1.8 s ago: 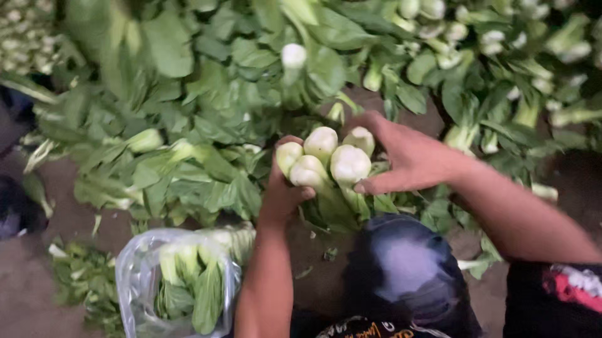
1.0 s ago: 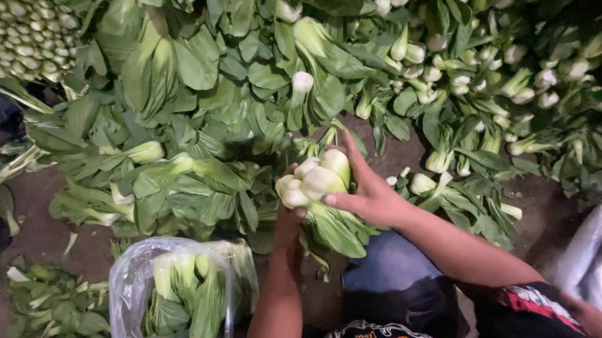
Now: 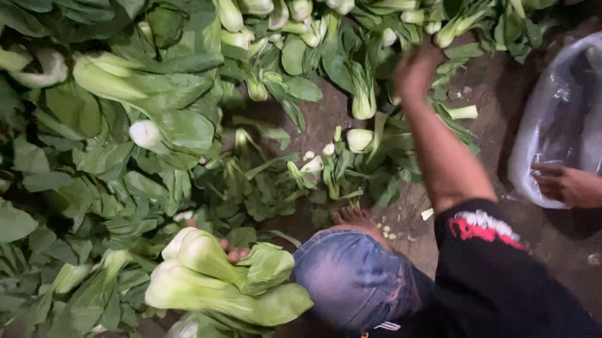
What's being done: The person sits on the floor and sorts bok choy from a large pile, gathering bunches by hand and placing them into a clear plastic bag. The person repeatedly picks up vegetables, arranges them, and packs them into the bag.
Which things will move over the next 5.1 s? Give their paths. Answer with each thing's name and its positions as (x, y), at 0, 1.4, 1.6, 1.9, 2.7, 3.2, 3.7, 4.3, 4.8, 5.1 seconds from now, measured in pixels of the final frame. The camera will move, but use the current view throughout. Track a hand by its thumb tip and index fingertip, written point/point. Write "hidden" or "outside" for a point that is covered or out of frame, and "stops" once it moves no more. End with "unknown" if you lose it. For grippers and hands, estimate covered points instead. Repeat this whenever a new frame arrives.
bunch of thick-stemmed bok choy: (221, 280) (218, 280) (220, 277) (216, 291) (225, 311) (195, 288) (192, 308) (210, 286) (194, 286) outside
left hand: (191, 263)/(204, 225) (177, 275)/(187, 245) (177, 273)/(186, 244) (178, 278)/(186, 246) (178, 308)/(182, 276) (182, 283)/(174, 258) (207, 297)/(192, 284) (201, 291)/(196, 266) (194, 310)/(177, 276) outside/(131, 333)

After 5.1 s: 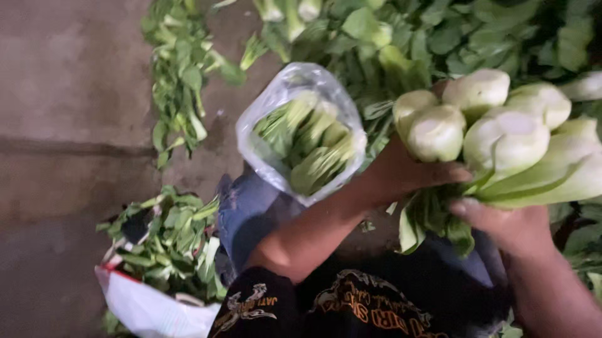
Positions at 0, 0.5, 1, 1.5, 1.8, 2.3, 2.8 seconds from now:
clear plastic bag of bok choy: (301, 133) (301, 133) (296, 140) (299, 144) (302, 140) (297, 141) (291, 140)
bunch of thick-stemmed bok choy: (489, 146) (397, 44) (315, 134) (295, 170) (293, 173) (288, 170) (299, 160)
left hand: (460, 171)/(458, 126) (378, 88)/(329, 33) (268, 200)/(272, 195) (272, 207)/(272, 202) (271, 202)/(270, 197) (265, 199)/(265, 193) (261, 194)/(262, 188)
right hand: (451, 201)/(469, 148) (384, 71)/(391, 46) (348, 149)/(318, 118) (316, 179)/(284, 151) (313, 185)/(277, 146) (290, 186)/(270, 152) (297, 180)/(280, 151)

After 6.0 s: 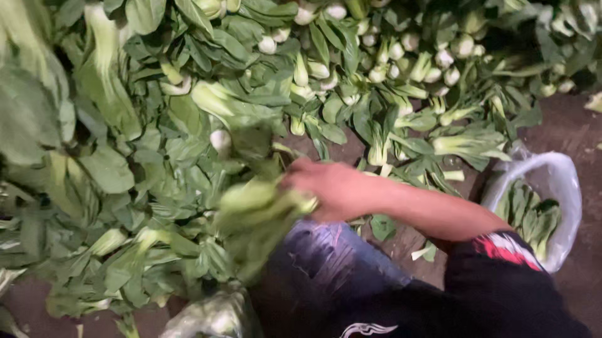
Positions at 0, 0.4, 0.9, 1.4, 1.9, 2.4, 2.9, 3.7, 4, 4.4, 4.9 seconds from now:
bunch of small bok choy: (256, 218) outside outside outside outside outside outside outside outside outside (231, 296)
large leafy bok choy: (468, 145) (468, 145) (468, 145) (468, 145) hidden hidden hidden outside stops
left hand: (203, 302)/(103, 306) (245, 335)/(223, 285) outside outside outside outside outside outside outside outside/(212, 315) (201, 307)/(187, 281)
right hand: (314, 221)/(287, 189) outside outside (292, 222)/(286, 210) (294, 201)/(302, 191) (225, 224)/(233, 209) unknown

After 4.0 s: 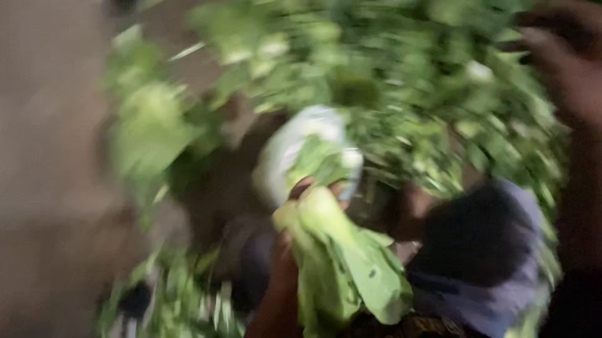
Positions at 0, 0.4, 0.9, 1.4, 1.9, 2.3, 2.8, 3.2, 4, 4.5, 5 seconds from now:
bunch of small bok choy: (337, 255) (404, 211) (387, 164) (401, 137) (389, 180) (386, 173) (400, 149) (408, 180) (383, 180) (385, 180) (384, 158)
left hand: (286, 233)/(310, 180) (379, 174)/(383, 156) (381, 144)/(359, 123) (412, 146)/(393, 118) (394, 159)/(380, 140) (389, 161)/(374, 137) (409, 164)/(402, 134) (387, 159)/(385, 158) (379, 161)/(375, 151) (383, 166)/(376, 153) (382, 150)/(367, 122)
right hand: (504, 48)/(499, 33) (498, 179)/(501, 180) (444, 146)/(447, 133) (433, 156)/(433, 134) (414, 152)/(410, 147) (409, 193)/(416, 189) (433, 193)/(428, 174) (424, 160)/(430, 151) (452, 149)/(463, 143) (468, 156)/(477, 144) (456, 156)/(467, 129)

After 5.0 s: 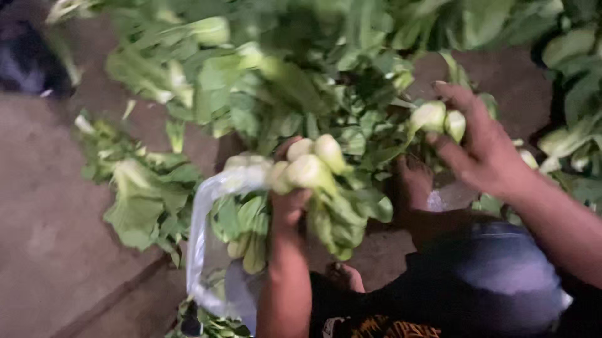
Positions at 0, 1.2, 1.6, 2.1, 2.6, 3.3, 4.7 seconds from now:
clear plastic bag of bok choy: (230, 230) (242, 217) (239, 223) (234, 228) (248, 209) (247, 215) (221, 236)
bunch of small bok choy: (322, 188) (238, 219) (250, 210) (255, 207) (259, 204) (263, 204) hidden
left hand: (309, 186)/(293, 139) (195, 229)/(192, 228) (191, 231)/(181, 228) (174, 213)/(167, 202) (184, 187)/(164, 185) (176, 205)/(158, 202) (152, 240)/(143, 237)
right hand: (438, 141)/(446, 93) (272, 212)/(233, 176) (249, 224)/(223, 210) (254, 185)/(229, 178) (253, 172)/(230, 164) (247, 170)/(230, 160) (229, 169)/(223, 155)

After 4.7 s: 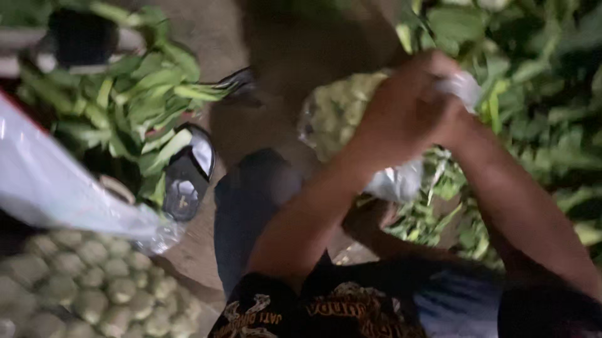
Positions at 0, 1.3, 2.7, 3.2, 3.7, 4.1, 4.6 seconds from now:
clear plastic bag of bok choy: (376, 131) (404, 154) (368, 93) (329, 53) (370, 95) stops
bunch of small bok choy: hidden (382, 150) (391, 109) hidden hidden hidden hidden
small white-based bok choy: hidden hidden hidden hidden (520, 281) (521, 280) (507, 283)
left hand: (458, 94)/(459, 75) (373, 151)/(367, 113) outside (293, 45)/outside outside outside unknown
right hand: (402, 89)/(408, 74) (362, 120)/(361, 101) (412, 225)/(408, 191) (377, 223)/(391, 205) (509, 282)/(500, 279) (523, 270)/(517, 271) (492, 272)/(493, 279)

